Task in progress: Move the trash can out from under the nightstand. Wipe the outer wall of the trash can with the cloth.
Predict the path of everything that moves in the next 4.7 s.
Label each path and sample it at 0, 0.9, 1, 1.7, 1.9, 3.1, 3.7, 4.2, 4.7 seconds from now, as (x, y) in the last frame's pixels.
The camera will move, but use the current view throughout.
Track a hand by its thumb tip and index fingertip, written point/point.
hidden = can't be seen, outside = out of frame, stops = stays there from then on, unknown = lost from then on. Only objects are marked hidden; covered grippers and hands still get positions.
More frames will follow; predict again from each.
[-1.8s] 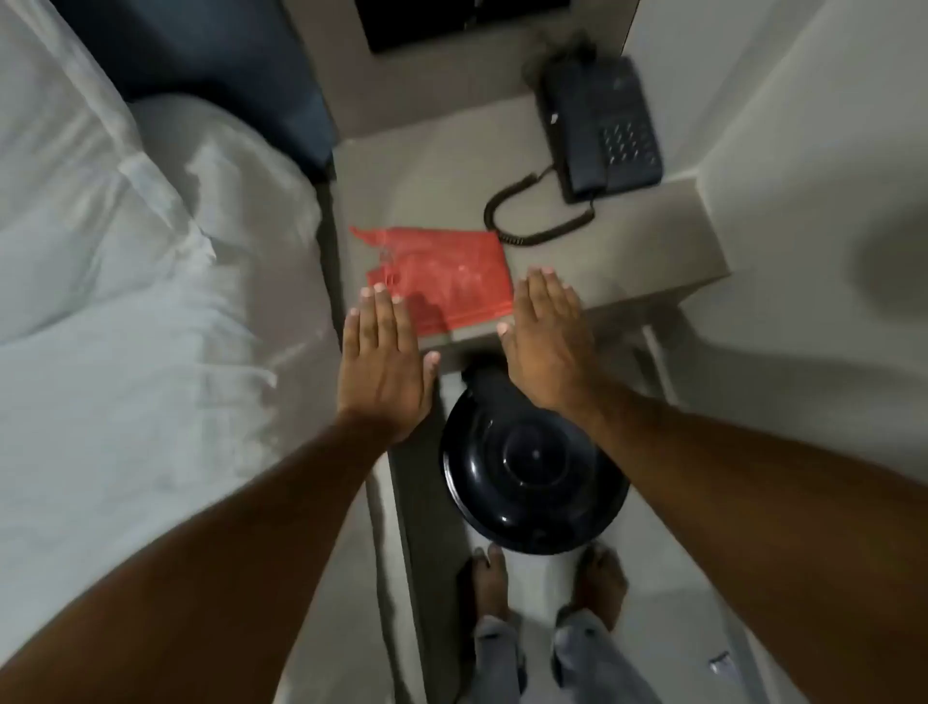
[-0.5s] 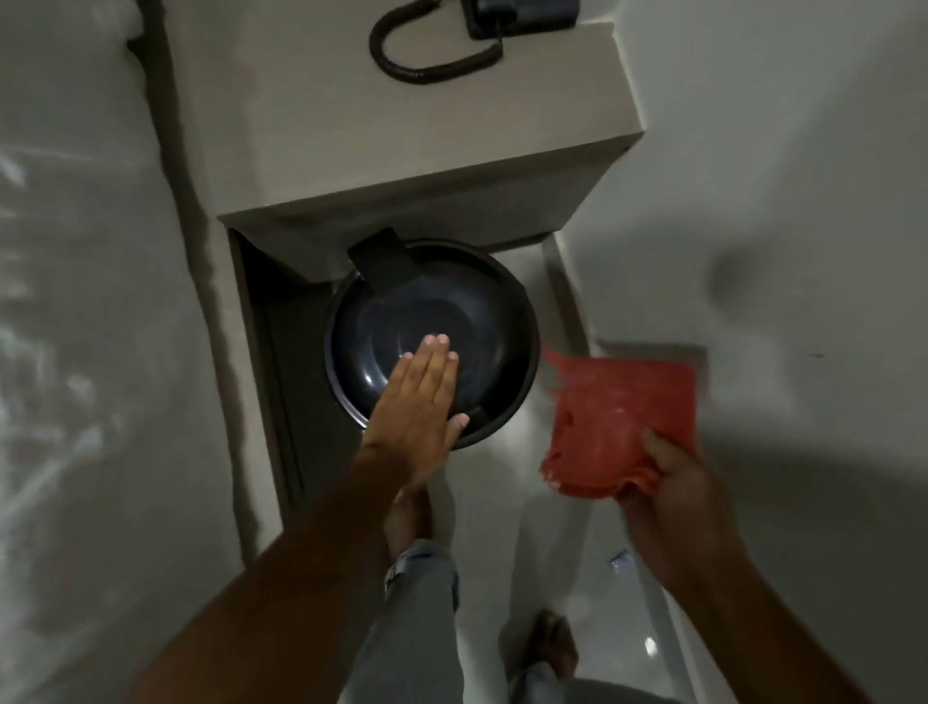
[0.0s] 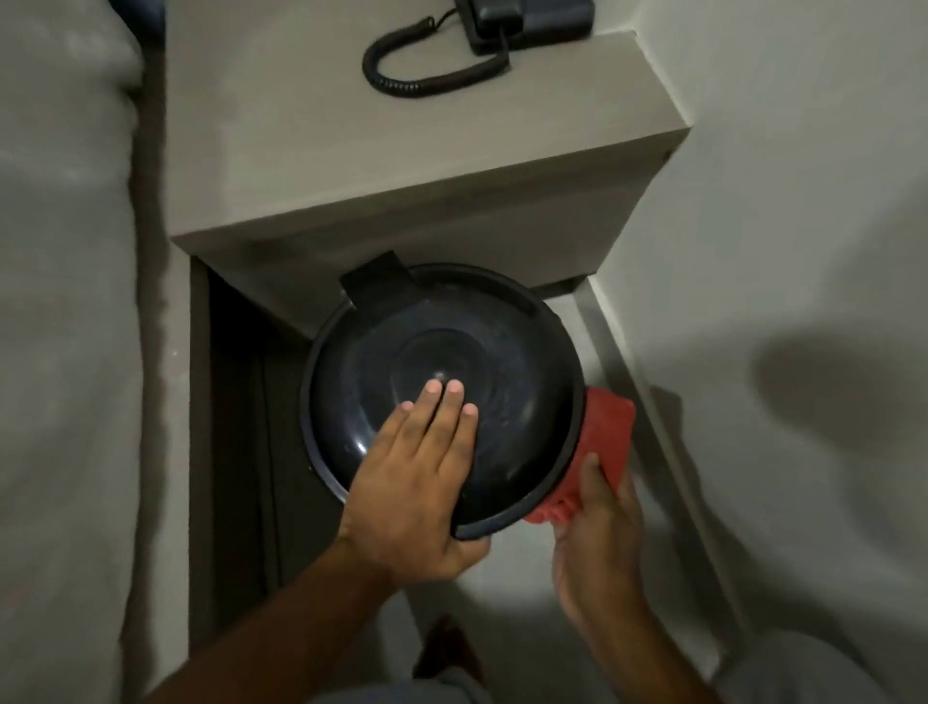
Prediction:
red cloth: (594, 443) (686, 519) (682, 514) (570, 458) (553, 424) (598, 409) (581, 396) (593, 393) (578, 414)
black pedal trash can: (442, 395) (469, 433) (487, 449) (486, 460) (494, 460) (523, 440) (494, 433) (496, 418) (478, 402)
left hand: (486, 529)/(464, 409) (554, 472)/(528, 346) (562, 450)/(509, 318) (474, 466)/(449, 340) (493, 488)/(468, 351) (531, 509)/(506, 317) (539, 453)/(486, 310) (556, 472)/(530, 326) (450, 496)/(509, 366)
right hand: (582, 455)/(576, 427) (697, 485)/(694, 463) (688, 477)/(684, 453) (546, 454)/(553, 429) (527, 422)/(553, 371) (563, 409)/(583, 343) (555, 405)/(545, 347) (561, 391)/(542, 360) (569, 408)/(538, 378)

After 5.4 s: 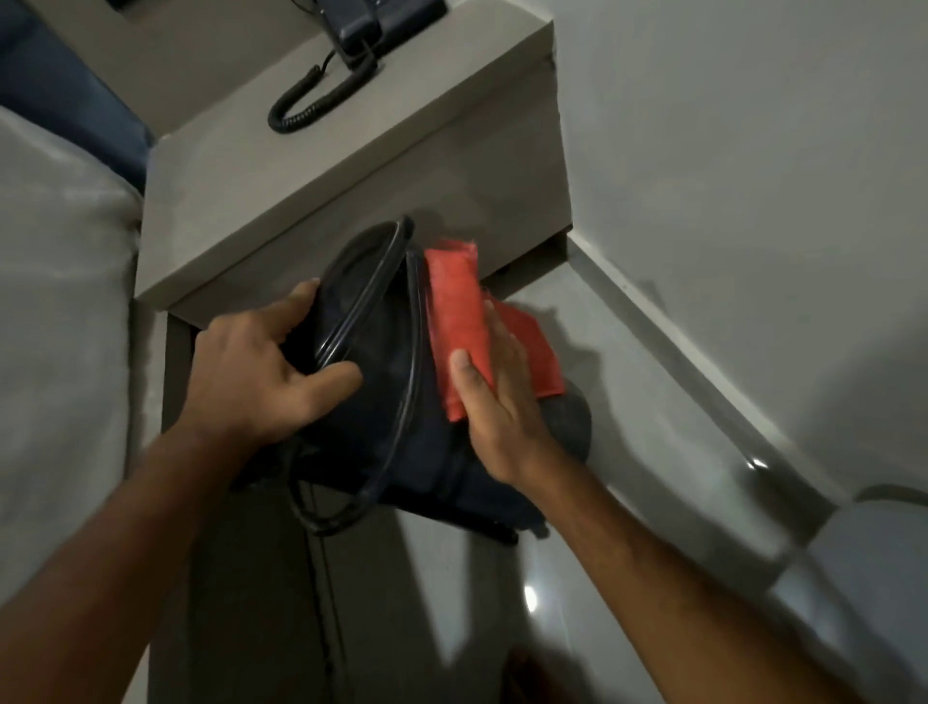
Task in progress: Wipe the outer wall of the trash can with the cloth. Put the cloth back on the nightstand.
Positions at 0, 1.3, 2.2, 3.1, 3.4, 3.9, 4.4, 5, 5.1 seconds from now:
red cloth: (467, 322) (489, 340) (568, 412) (531, 368) (546, 403) (544, 417) (581, 222) (197, 141) (75, 102)
black pedal trash can: (413, 392) (432, 378) (432, 382) (411, 376) (407, 388) (399, 378) (429, 387) (545, 514) (545, 514)
left hand: (349, 366)/(317, 277) (407, 329)/(362, 241) (406, 337)/(363, 256) (437, 380)/(390, 273) (428, 416)/(388, 311) (421, 433)/(382, 335) (449, 469)/(408, 360) (81, 214)/(190, 189) outside/(57, 111)
right hand: (449, 347)/(460, 292) (460, 363)/(481, 299) (559, 423)/(578, 390) (528, 366)/(512, 356) (548, 382)/(526, 392) (547, 402)/(525, 417) (680, 191)/(610, 149) (260, 38)/(181, 73) (176, 67)/(144, 110)

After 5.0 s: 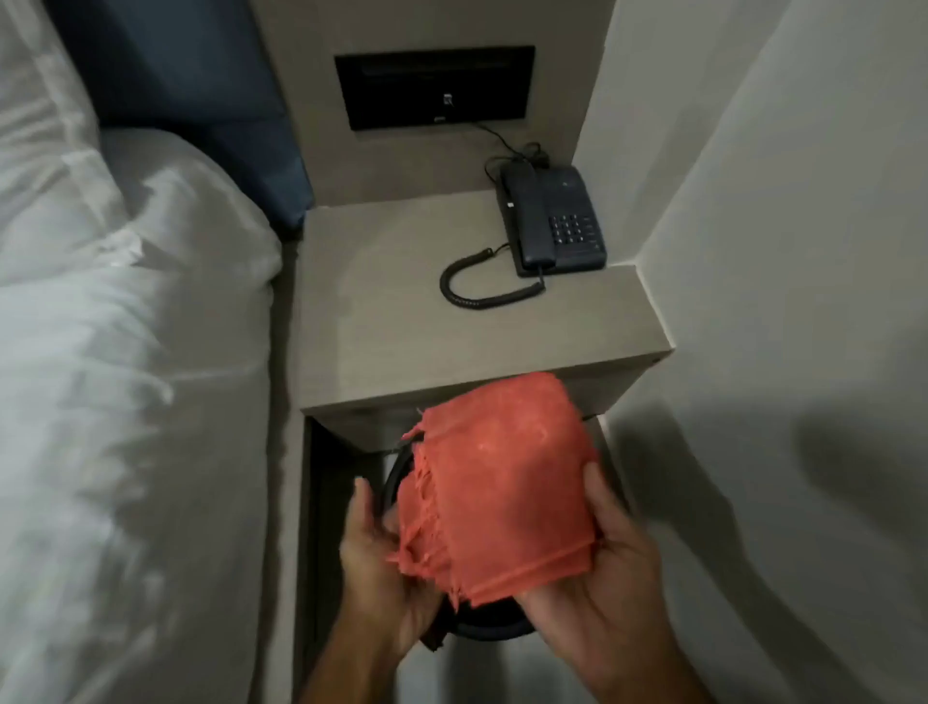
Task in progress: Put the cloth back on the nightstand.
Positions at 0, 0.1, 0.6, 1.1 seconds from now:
red cloth: (500, 486) (473, 491) (442, 376) (392, 326)
left hand: (390, 471)/(462, 477) (375, 436)/(438, 456) (389, 378)/(376, 353) (357, 348)/(336, 320)
right hand: (571, 466)/(507, 443) (530, 484)/(479, 458) (506, 392)/(501, 382) (430, 360)/(421, 337)

